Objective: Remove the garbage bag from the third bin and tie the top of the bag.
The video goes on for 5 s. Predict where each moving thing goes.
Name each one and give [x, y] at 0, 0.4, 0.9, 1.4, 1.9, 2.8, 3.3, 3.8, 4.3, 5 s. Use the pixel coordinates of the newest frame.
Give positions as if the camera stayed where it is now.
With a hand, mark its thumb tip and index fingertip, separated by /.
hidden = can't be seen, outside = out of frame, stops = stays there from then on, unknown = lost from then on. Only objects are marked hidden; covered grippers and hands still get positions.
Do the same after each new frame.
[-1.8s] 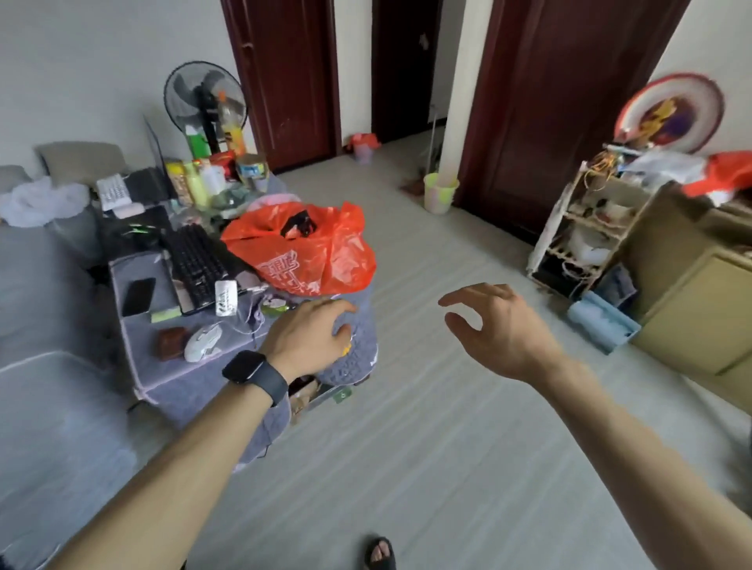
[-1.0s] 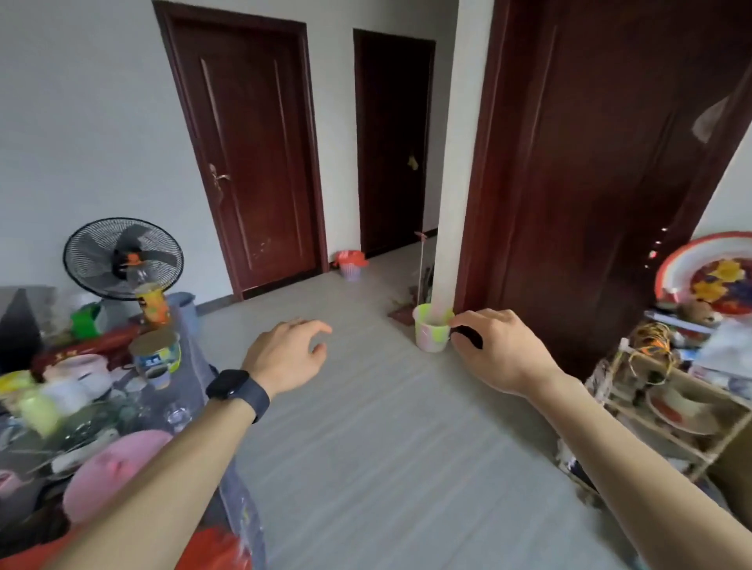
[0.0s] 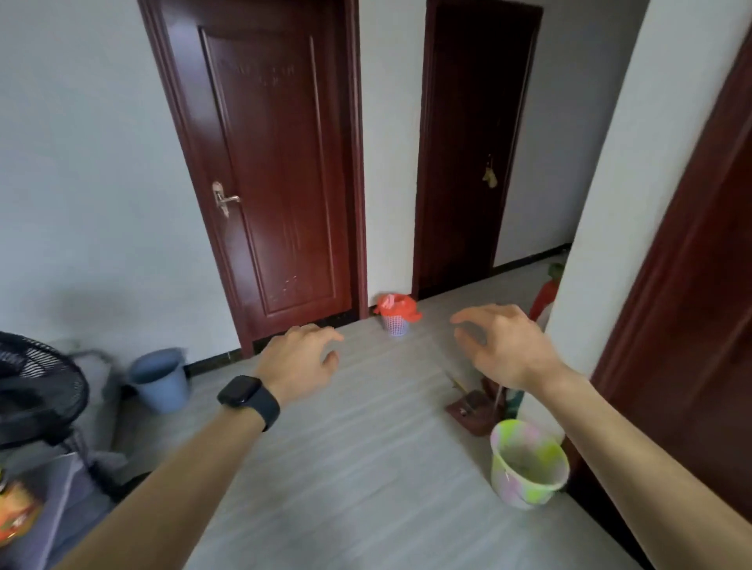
small red plastic garbage bag: [397, 308] [397, 308] [397, 308] [397, 308] [397, 308] [396, 308] [393, 296] [389, 301] stops
left hand: [337, 351]/[345, 335] [328, 260]/[331, 256] [337, 226]/[340, 225] [365, 237]/[368, 238] [370, 258]/[370, 261] [376, 301]/[376, 309] [373, 292]/[372, 291] [372, 290]/[372, 291] [371, 300]/[363, 301] [373, 313]/[373, 317]
right hand: [460, 333]/[449, 320] [406, 244]/[401, 240] [392, 219]/[389, 217] [399, 231]/[399, 231] [401, 252]/[402, 256] [412, 309]/[412, 316] [411, 296]/[410, 294] [411, 309]/[412, 308] [392, 310]/[394, 313] [406, 293]/[406, 292]

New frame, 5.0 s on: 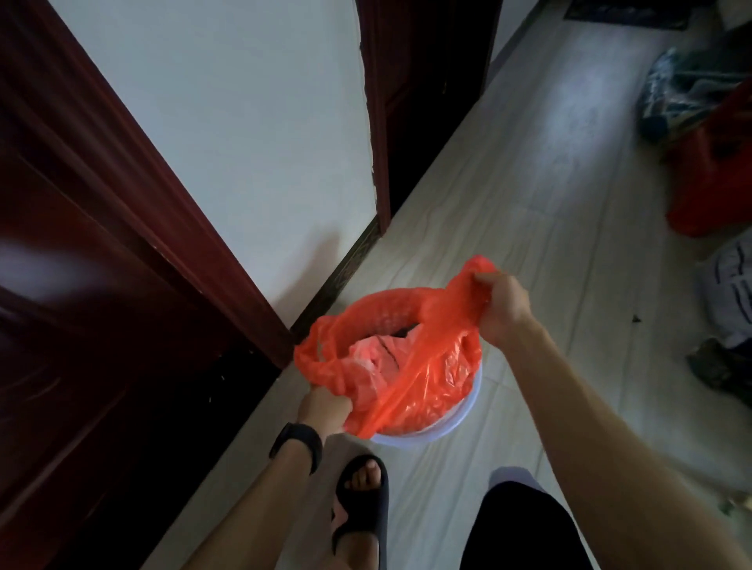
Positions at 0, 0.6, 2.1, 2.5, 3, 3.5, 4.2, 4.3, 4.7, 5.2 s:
small red plastic garbage bag: [399, 358] [405, 359] [423, 310] [467, 286] [482, 317] [515, 221] [668, 369] [683, 401] [641, 403] [638, 438]
lavender perforated waste basket: [425, 425] [425, 425] [424, 342] [457, 351] [424, 386] [376, 292] [396, 291] stops
left hand: [353, 407]/[350, 399] [338, 308]/[340, 317] [366, 343]/[356, 337] [388, 303]/[373, 297] [375, 303]/[366, 304] [357, 324]/[350, 322] [621, 223]/[636, 226] [647, 269]/[674, 280] [650, 383]/[645, 357] [635, 320]/[621, 328]
right hand: [467, 277]/[467, 270] [472, 287]/[464, 284] [451, 231]/[440, 223] [508, 186]/[496, 177] [437, 189]/[423, 190] [620, 130]/[608, 120] [698, 236]/[682, 237] [681, 281]/[664, 280] outside/[747, 368] outside

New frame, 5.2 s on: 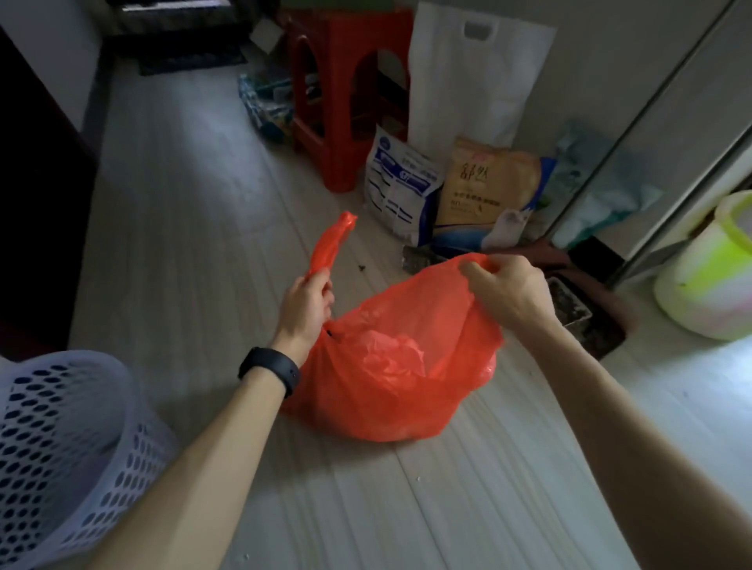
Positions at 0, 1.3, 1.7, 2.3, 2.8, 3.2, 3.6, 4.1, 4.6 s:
small red plastic garbage bag: [397, 362] [410, 375] [396, 382] [400, 361] [411, 374] [417, 376] [391, 377] [403, 387] [385, 410]
left hand: [328, 272]/[322, 286] [422, 289]/[416, 299] [386, 266]/[380, 271] [381, 324]/[320, 297] [405, 319]/[336, 279] [379, 319]/[380, 332] [355, 298]/[365, 315] [340, 297]/[359, 318] [316, 323]/[334, 337]
right hand: [468, 261]/[470, 286] [439, 245]/[456, 236] [389, 360]/[412, 299] [468, 287]/[456, 301] [449, 302]/[438, 319] [440, 311]/[442, 315] [453, 306]/[441, 317] [430, 297]/[429, 327] [410, 336]/[404, 363]

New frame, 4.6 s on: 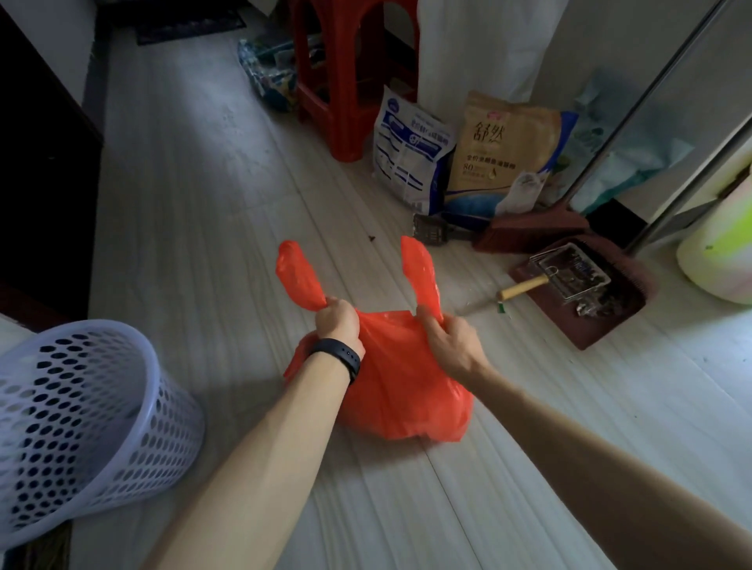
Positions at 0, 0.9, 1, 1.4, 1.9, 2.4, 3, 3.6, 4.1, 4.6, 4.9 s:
small red plastic garbage bag: [397, 376] [421, 390] [422, 391] [428, 397] [422, 391] [420, 395] [412, 400] [413, 365] [395, 353] [400, 362] [405, 360]
left hand: [327, 291]/[344, 306] [380, 304]/[390, 322] [389, 305]/[399, 317] [412, 316]/[413, 298] [390, 332]/[414, 309] [412, 343]/[414, 351] [393, 320]/[407, 348] [338, 280]/[335, 288] [296, 282]/[301, 286] [371, 305]/[364, 323] [389, 299]/[390, 303]
right hand: [422, 301]/[416, 330] [467, 306]/[443, 318] [462, 309]/[445, 317] [441, 330]/[424, 330] [431, 296]/[415, 324] [436, 297]/[437, 318] [435, 320]/[434, 315] [454, 292]/[458, 313] [474, 298]/[467, 313] [436, 317]/[445, 319] [423, 303]/[419, 316]

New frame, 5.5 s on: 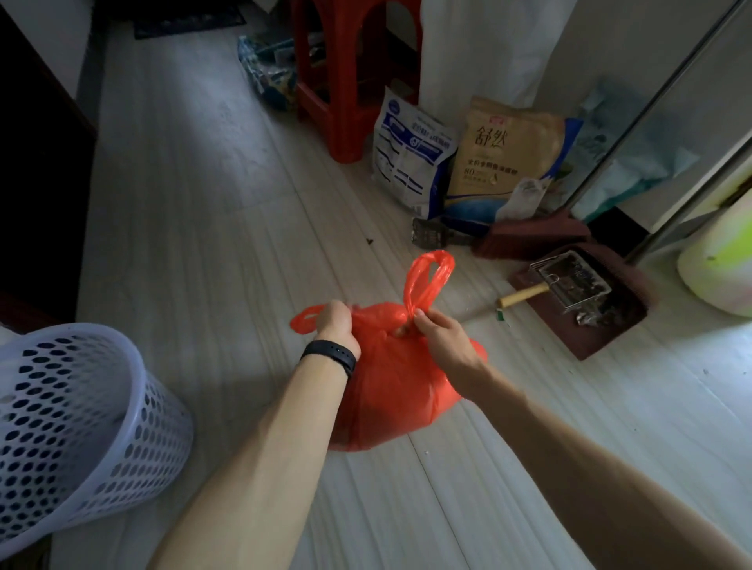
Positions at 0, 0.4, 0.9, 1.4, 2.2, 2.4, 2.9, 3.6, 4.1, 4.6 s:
small red plastic garbage bag: [394, 378] [396, 383] [402, 407] [406, 412] [411, 423] [405, 417] [411, 403] [395, 388] [404, 394] [389, 354]
left hand: [346, 316]/[353, 311] [377, 300]/[391, 328] [399, 339]/[398, 338] [416, 348]/[418, 345] [411, 361]/[414, 364] [409, 358]/[413, 366] [415, 344]/[417, 349] [368, 334]/[366, 335] [372, 329]/[370, 330] [377, 317]/[378, 313]
right hand: [414, 309]/[403, 331] [418, 332]/[411, 353] [434, 344]/[424, 348] [414, 326]/[413, 346] [420, 375]/[416, 367] [422, 368]/[426, 344] [423, 343]/[432, 339] [429, 343]/[435, 354] [443, 337]/[448, 348] [442, 326]/[426, 326]

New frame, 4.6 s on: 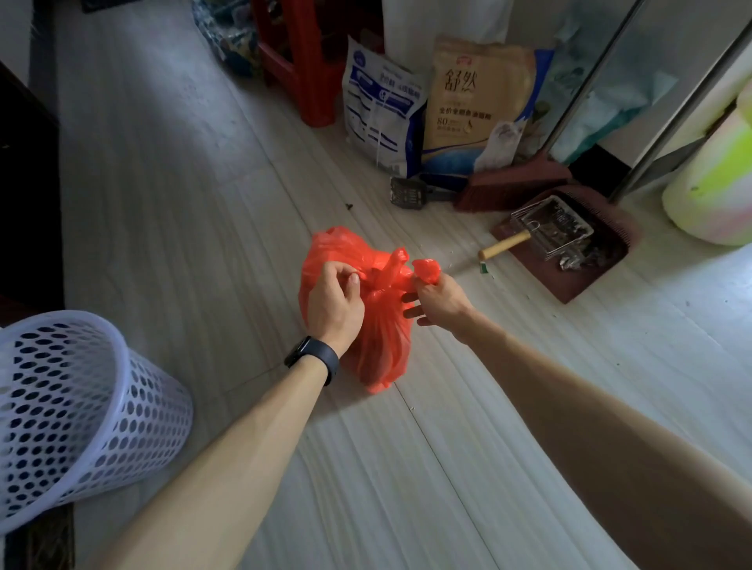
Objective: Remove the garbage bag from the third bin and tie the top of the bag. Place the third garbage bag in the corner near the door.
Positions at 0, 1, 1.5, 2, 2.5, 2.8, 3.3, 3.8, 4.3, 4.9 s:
small red plastic garbage bag: [367, 311] [393, 356] [384, 334] hidden hidden hidden hidden hidden hidden hidden
left hand: [350, 277]/[351, 272] [399, 339]/[390, 295] [371, 336]/[373, 294] unknown
right hand: [417, 279]/[401, 281] [424, 261]/[422, 268] [405, 269]/[391, 268] unknown

